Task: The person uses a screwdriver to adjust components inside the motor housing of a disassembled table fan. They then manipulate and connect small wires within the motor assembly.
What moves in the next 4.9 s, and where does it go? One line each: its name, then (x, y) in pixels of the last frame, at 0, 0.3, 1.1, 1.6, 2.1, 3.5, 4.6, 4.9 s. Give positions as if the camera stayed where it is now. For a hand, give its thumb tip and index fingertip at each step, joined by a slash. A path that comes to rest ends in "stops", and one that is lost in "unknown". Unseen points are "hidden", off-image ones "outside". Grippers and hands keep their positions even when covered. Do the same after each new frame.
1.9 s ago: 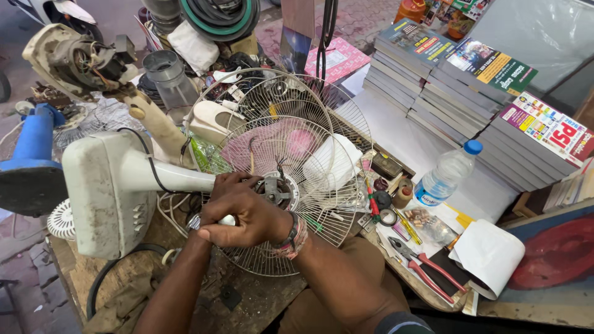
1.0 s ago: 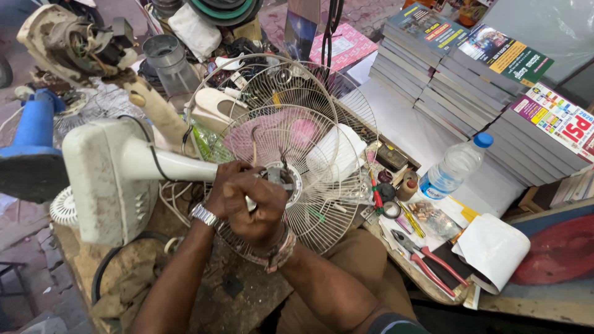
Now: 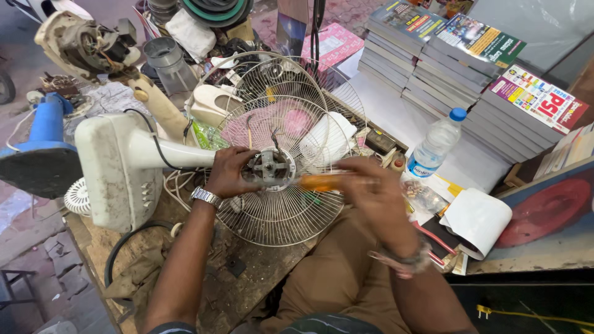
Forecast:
orange-handled screwdriver: (306, 182) (344, 209) (246, 261) (252, 261) stops
left hand: (264, 191)/(256, 151) (260, 192)/(255, 153) (258, 192)/(254, 154) (266, 190)/(253, 142) (276, 167)/(269, 162) (279, 164)/(269, 171) (268, 166)/(267, 167) (270, 165)/(267, 170)
right hand: (340, 177)/(335, 163) (336, 221)/(332, 209) (270, 267)/(255, 252) (277, 262)/(271, 248) (279, 256)/(275, 245) stops

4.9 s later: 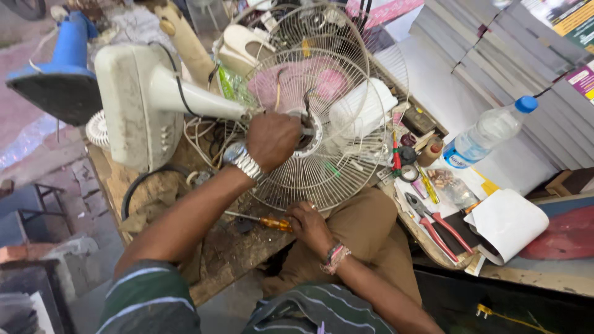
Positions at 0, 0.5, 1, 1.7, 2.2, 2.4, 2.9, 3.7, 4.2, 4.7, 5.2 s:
olive-brown rag: (155, 198) (155, 198) (155, 198) (155, 198) (155, 198) (155, 198) (155, 198) (170, 221) (178, 219) (182, 214) (180, 222)
black rubber ring: (136, 182) (136, 182) (136, 182) (136, 182) (136, 182) (136, 182) (136, 182) (136, 182) (118, 226) (121, 228) (119, 232)
left hand: (294, 128)/(290, 134) (296, 126)/(293, 127) (294, 130)/(292, 127) (294, 134)/(293, 126) (289, 128)/(287, 130) (300, 125)/(286, 140) (303, 133)/(284, 133) (179, 228)/(153, 219) (181, 219)/(173, 228) (191, 222)/(186, 223) (206, 207)/(178, 196)

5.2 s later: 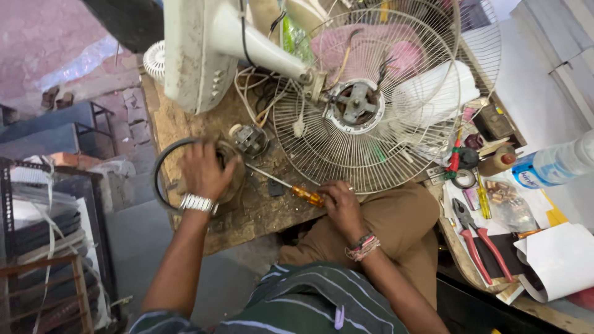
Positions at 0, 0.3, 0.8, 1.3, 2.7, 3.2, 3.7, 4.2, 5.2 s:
olive-brown rag: (221, 176) (203, 168) stops
metal motor end cover: (250, 140) (251, 139) (251, 114) (261, 115) (270, 105) (247, 131) (243, 133) (239, 136) (239, 136)
beige sleeved fan wire: (344, 61) (344, 61) (344, 61) (344, 61) (344, 61) (344, 61) (344, 61) (343, 56) (341, 95)
left hand: (239, 161)/(215, 145) (253, 138)/(243, 121) (241, 99)/(242, 98) (254, 103)/(247, 99) (258, 88)/(274, 95) (245, 115)/(231, 109) (281, 91)/(274, 84) (346, 80)/(329, 79) (335, 106)/(337, 96)

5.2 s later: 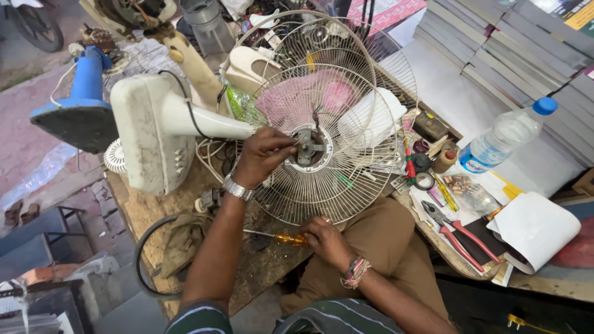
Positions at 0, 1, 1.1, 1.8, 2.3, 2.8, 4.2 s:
beige sleeved fan wire: (293, 141) (301, 146) (302, 146) (289, 134) (291, 133) (305, 120) (314, 118)
left hand: (294, 149)/(294, 140) (299, 152)/(298, 143) (298, 150)/(298, 144) (285, 131)/(288, 131) (288, 133)/(289, 131) (304, 128)/(303, 118) (310, 123)/(314, 117)
right hand: (302, 233)/(297, 227) (302, 233)/(298, 228) (302, 234)/(298, 228) (302, 232)/(297, 227) (309, 217)/(304, 214) (313, 127)/(315, 117) (322, 112)/(322, 101)

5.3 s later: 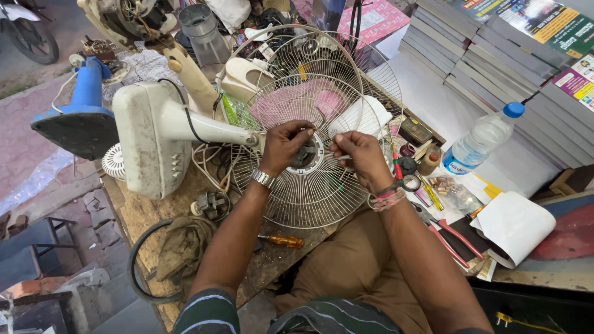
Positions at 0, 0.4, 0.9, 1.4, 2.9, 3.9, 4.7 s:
beige sleeved fan wire: (312, 131) (313, 131) (287, 135) (296, 141) (309, 132) stops
left hand: (311, 132)/(312, 125) (311, 131)/(312, 125) (283, 134)/(287, 131) (288, 147)/(286, 137) (304, 140)/(307, 125) (303, 138)/(306, 133) (302, 136)/(303, 133)
right hand: (337, 135)/(334, 140) (324, 139)/(328, 133) (330, 127)/(329, 130) (326, 125)/(322, 127) (314, 139)/(316, 136) (319, 136)/(321, 125) (313, 130)/(316, 136)

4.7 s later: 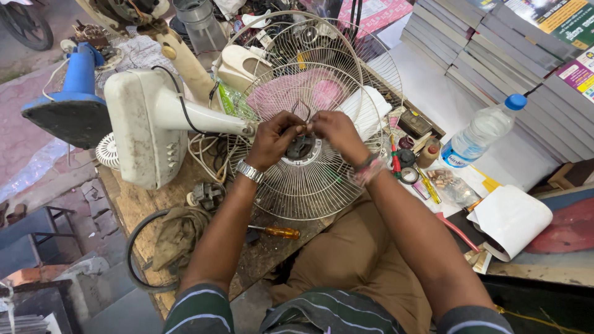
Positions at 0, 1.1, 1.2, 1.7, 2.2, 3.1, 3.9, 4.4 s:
right hand: (311, 121)/(314, 127) (316, 135)/(311, 129) (319, 128)/(317, 122) (309, 124)/(312, 128) (317, 129)/(318, 123) (315, 130)/(318, 121) (317, 132)/(313, 122) (310, 134)/(311, 127)

